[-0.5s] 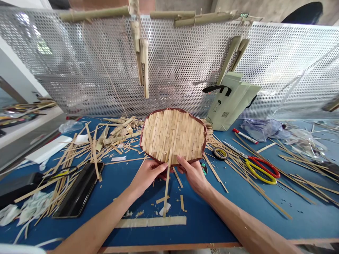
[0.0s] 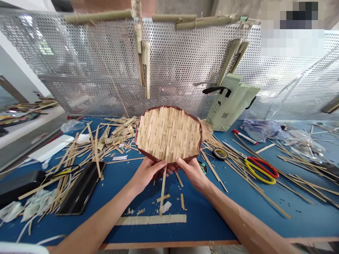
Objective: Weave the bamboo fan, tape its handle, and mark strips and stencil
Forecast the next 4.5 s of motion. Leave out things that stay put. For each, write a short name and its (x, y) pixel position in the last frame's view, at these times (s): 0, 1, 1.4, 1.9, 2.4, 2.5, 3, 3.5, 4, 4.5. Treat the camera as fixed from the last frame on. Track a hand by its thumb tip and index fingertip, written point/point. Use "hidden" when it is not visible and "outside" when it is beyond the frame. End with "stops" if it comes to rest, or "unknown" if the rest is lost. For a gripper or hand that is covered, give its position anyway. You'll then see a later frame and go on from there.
woven bamboo fan: (169, 135) (150, 123) (144, 124) (136, 126) (125, 123) (123, 122) (120, 124) (119, 122) (118, 121) (119, 119)
dark brown ribbon: (171, 167) (145, 178) (175, 155) (164, 167) (143, 168) (140, 167) (151, 169) (152, 165) (140, 175) (155, 165)
left hand: (169, 159)/(171, 164) (155, 152)/(159, 155) (153, 149)/(160, 151) (151, 146)/(156, 148) (140, 141)/(146, 141) (137, 140)/(143, 140) (139, 140)/(144, 142) unknown
right hand: (177, 157)/(174, 164) (151, 196)/(151, 199) (179, 153)/(186, 158) (168, 169)/(171, 179) (153, 195)/(145, 193) (156, 185)/(151, 188) (160, 181)/(162, 194) (168, 169)/(168, 178) (144, 200)/(143, 211) (168, 169)/(170, 181)

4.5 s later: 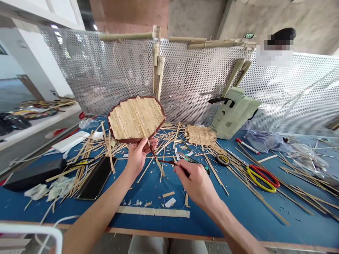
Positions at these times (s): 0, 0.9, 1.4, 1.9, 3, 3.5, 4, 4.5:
woven bamboo fan: (137, 120) (140, 120) (147, 121) (137, 121) (134, 120) (133, 120) (150, 123) (153, 131)
dark brown ribbon: (165, 162) (165, 166) (157, 173) (164, 171) (163, 167) (164, 167) (166, 180) (167, 178)
left hand: (149, 136)/(151, 137) (154, 139)/(155, 140) (150, 139)/(154, 139) (149, 137)/(151, 137) (148, 137)/(150, 136) (149, 138)/(151, 137) (158, 143)/(160, 143) (163, 147)/(164, 147)
right hand: (176, 166)/(178, 177) (178, 173)/(182, 186) (168, 182)/(168, 192) (173, 182)/(178, 197) (175, 180)/(179, 192) (165, 183)/(166, 194) (175, 172)/(170, 175) (170, 176)/(169, 176)

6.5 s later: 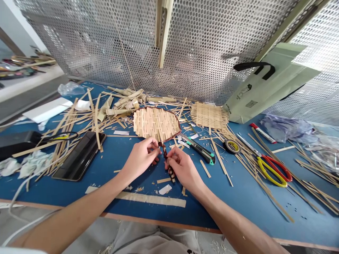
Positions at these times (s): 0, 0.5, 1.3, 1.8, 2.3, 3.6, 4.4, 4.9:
woven bamboo fan: (156, 124) (154, 124) (153, 104) (157, 93) (137, 87) (136, 97) (139, 97) (134, 95)
dark brown ribbon: (167, 161) (167, 155) (170, 149) (178, 145) (177, 141) (175, 139) (178, 145) (179, 143)
left hand: (161, 150)/(158, 149) (151, 138)/(149, 139) (133, 116)/(127, 117) (137, 108)/(134, 101) (130, 109)/(124, 101) (133, 113)/(125, 102) stops
right hand: (168, 160)/(169, 159) (168, 159)/(170, 160) (175, 162)/(175, 164) (182, 159)/(181, 161) (187, 149)/(188, 152) (190, 149)/(189, 158) (197, 144)/(195, 155) (172, 174)/(170, 178)

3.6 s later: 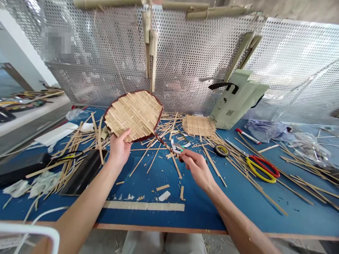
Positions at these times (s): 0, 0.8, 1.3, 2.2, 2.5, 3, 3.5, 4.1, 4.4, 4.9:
woven bamboo fan: (133, 116) (136, 117) (133, 115) (137, 116) (131, 115) (141, 117) (140, 117) (140, 116) (137, 114) (141, 113)
dark brown ribbon: (168, 147) (171, 151) (172, 151) (169, 153) (172, 154) (186, 167) (179, 168) (182, 151) (156, 159) (163, 165)
right hand: (181, 155)/(181, 163) (185, 148)/(186, 159) (168, 178)/(167, 182) (168, 160)/(169, 164) (172, 197)/(153, 174) (174, 154)/(175, 156) (173, 165)/(177, 164) (196, 136)/(193, 151) (177, 162)/(178, 158) (148, 171)/(154, 182)

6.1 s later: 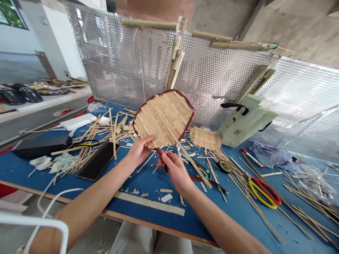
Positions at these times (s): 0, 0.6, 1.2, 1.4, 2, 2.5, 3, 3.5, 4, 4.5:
woven bamboo fan: (164, 120) (169, 121) (176, 128) (178, 138) (187, 139) (184, 139) (184, 139) (185, 138) (185, 138) (181, 130)
dark brown ribbon: (166, 165) (156, 169) (156, 171) (156, 177) (154, 167) (151, 164) (151, 163) (152, 165) (152, 171) (153, 172)
left hand: (156, 135)/(152, 127) (161, 138)/(154, 128) (165, 142)/(159, 128) (169, 148)/(164, 135) (153, 131)/(155, 138) (150, 130)/(153, 130) (149, 129)/(154, 130) (155, 132)/(158, 132) (162, 137)/(163, 140) (158, 133)/(160, 134)
right hand: (161, 152)/(160, 157) (152, 165)/(157, 171) (154, 161)/(156, 160) (169, 153)/(169, 153) (177, 151)/(179, 154) (174, 153)/(176, 159) (174, 154)/(176, 164) (173, 153)/(176, 161) (173, 154)/(175, 162) (156, 165)/(160, 159)

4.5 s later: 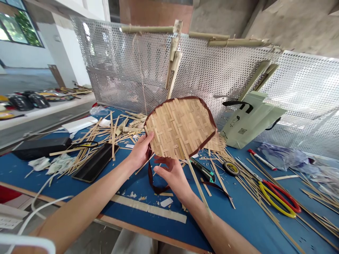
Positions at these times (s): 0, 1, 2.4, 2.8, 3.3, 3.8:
woven bamboo fan: (180, 128) (174, 123) (158, 123) (162, 125) (188, 138) (192, 141)
dark brown ribbon: (150, 173) (158, 161) (177, 145) (168, 154) (147, 175) (147, 174)
left hand: (155, 131)/(159, 133) (151, 128)/(154, 129) (141, 126)/(142, 123) (143, 126)/(145, 126) (155, 132)/(154, 132) (158, 135)/(157, 137)
right hand: (153, 165)/(158, 159) (156, 163)/(157, 169) (193, 144)/(188, 143) (181, 152)/(176, 150) unknown

